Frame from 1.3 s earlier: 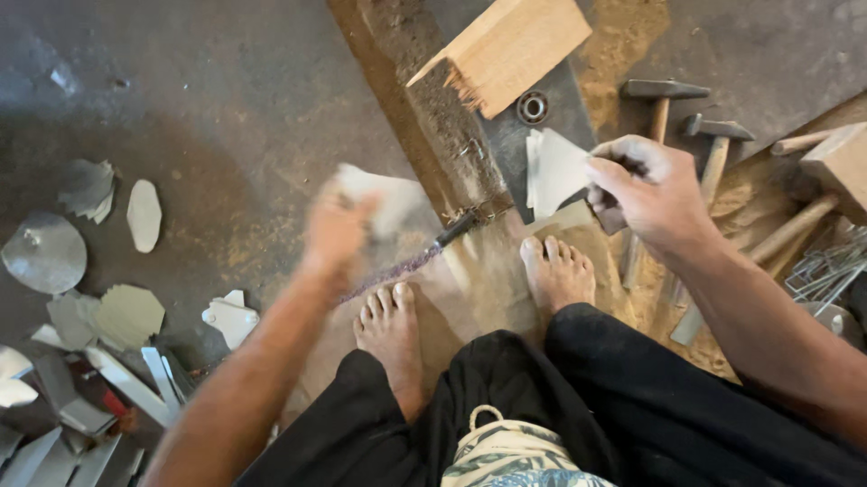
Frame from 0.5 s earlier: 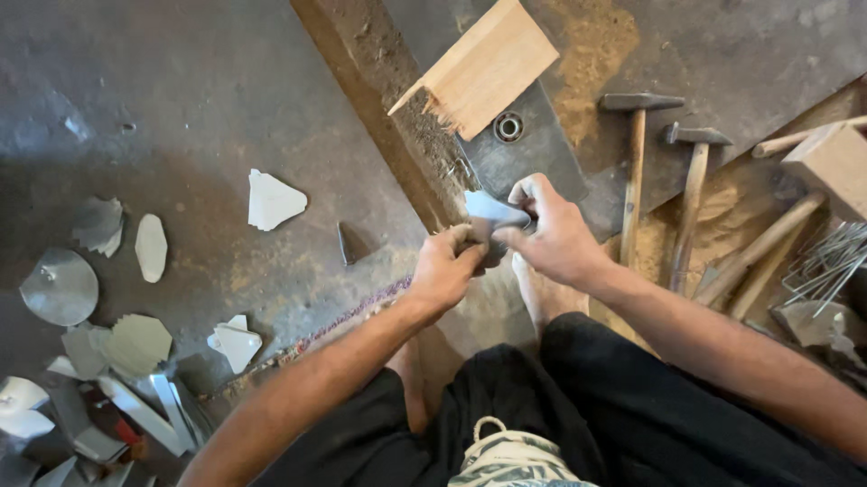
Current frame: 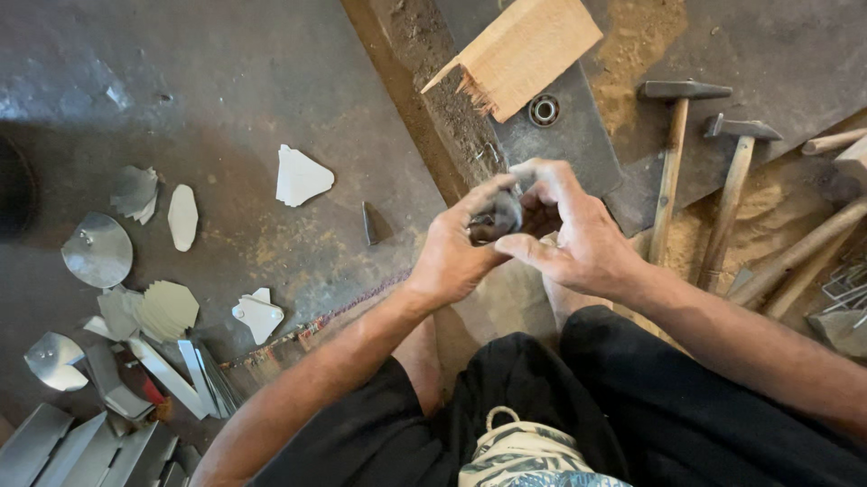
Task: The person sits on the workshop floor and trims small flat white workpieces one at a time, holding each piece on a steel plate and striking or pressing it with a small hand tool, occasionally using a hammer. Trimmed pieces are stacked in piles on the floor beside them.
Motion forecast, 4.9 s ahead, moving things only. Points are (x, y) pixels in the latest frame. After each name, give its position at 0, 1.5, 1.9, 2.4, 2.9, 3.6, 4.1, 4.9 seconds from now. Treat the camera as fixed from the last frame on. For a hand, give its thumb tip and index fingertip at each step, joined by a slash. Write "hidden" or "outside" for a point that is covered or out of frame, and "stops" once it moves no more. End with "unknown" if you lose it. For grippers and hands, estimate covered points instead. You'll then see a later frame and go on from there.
thin bunch of white triangular metal plates: (501, 212) (497, 232) (497, 228) (496, 218) (516, 219) (500, 213) (509, 225) (521, 227)
left hand: (526, 246)/(521, 181) (522, 258)/(520, 192) (495, 211)/(499, 198) (493, 208)/(495, 213) (527, 247)/(513, 167) (491, 205)/(502, 214) (509, 232)/(503, 212) (529, 245)/(519, 191)
right hand: (504, 240)/(521, 185) (510, 252)/(517, 213) (522, 232)/(522, 204) (521, 240)/(519, 215) (545, 225)/(541, 226) (521, 242)/(525, 209) (529, 237)/(531, 227) (529, 220)/(524, 226)

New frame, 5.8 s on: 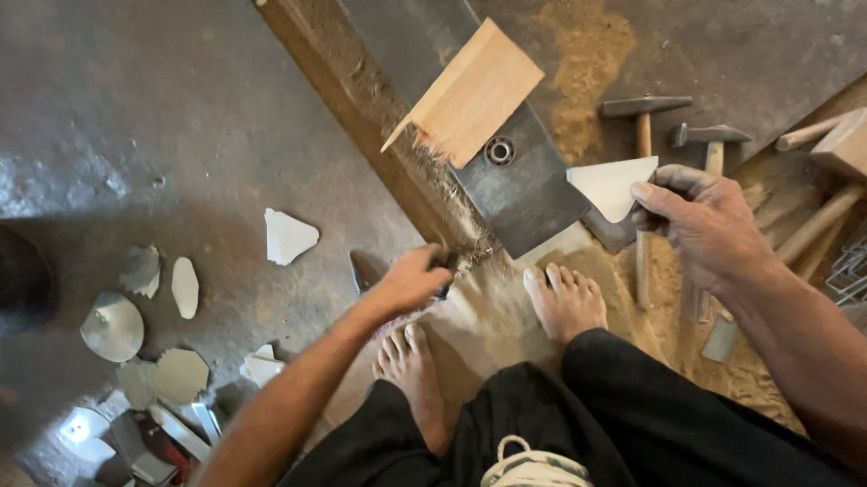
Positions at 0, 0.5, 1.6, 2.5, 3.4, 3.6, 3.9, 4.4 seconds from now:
thin bunch of white triangular metal plates: (612, 184) (668, 136) (514, 109) (530, 113) (518, 112) stops
dark steel bolt punch: (446, 275) (503, 153) (437, 67) (498, 108) (513, 126) stops
long-headed hammer with wooden handle: (645, 152) (645, 152) (645, 152) (645, 152) (681, 153) (676, 161) outside outside
left hand: (450, 274)/(451, 261) (488, 161)/(507, 141) (449, 80)/(455, 70) (502, 120)/(506, 101) (525, 144)/(530, 127) stops
right hand: (640, 192)/(633, 189) (666, 163)/(659, 158) (523, 128)/(522, 136) (528, 132)/(524, 131) (686, 223)/(702, 232) (704, 244)/(719, 244) (564, 277)/(575, 264) (548, 292)/(543, 274)

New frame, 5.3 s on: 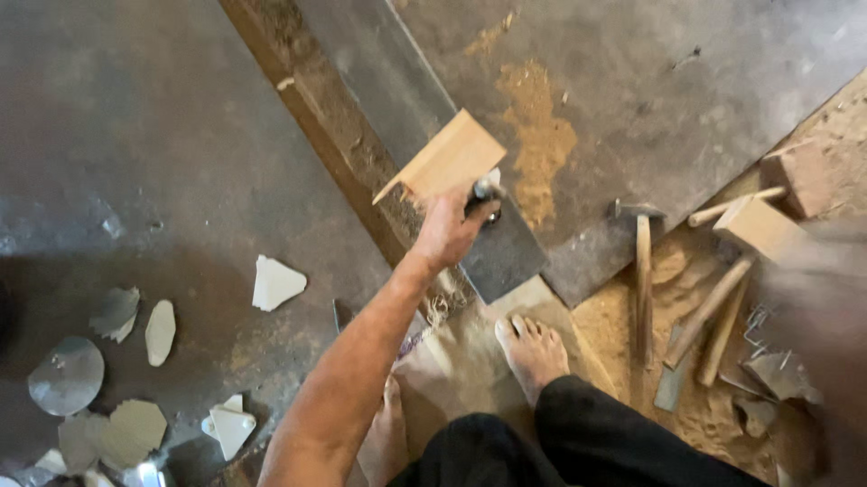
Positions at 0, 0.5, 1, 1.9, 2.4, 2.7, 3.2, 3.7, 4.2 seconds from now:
thin bunch of white triangular metal plates: (493, 179) (493, 179) (493, 179) (493, 179) (493, 179) (493, 179) (492, 180) (299, 192) (203, 437)
dark steel bolt punch: (482, 193) (480, 192) (460, 180) (495, 205) (456, 178) (458, 177) (376, 172) (264, 164) (163, 467)
long-headed hammer with wooden handle: hidden hidden (630, 233) (752, 311) (549, 241) (543, 243) (608, 277) hidden hidden
left hand: (495, 209)/(494, 199) (496, 208)/(494, 197) (470, 181)/(482, 181) (501, 219)/(499, 200) (460, 170)/(473, 173) (462, 172)/(476, 178) (475, 218)/(479, 212) (275, 187)/(289, 152) (199, 441)/(187, 430)
right hand: (527, 328)/(531, 318) (519, 320)/(530, 316) (620, 283)/(633, 292) (510, 325)/(525, 319) (591, 289)/(609, 288) (588, 286)/(603, 284) (625, 314)/(639, 310) (561, 308)/(575, 299) (512, 346)/(513, 335)

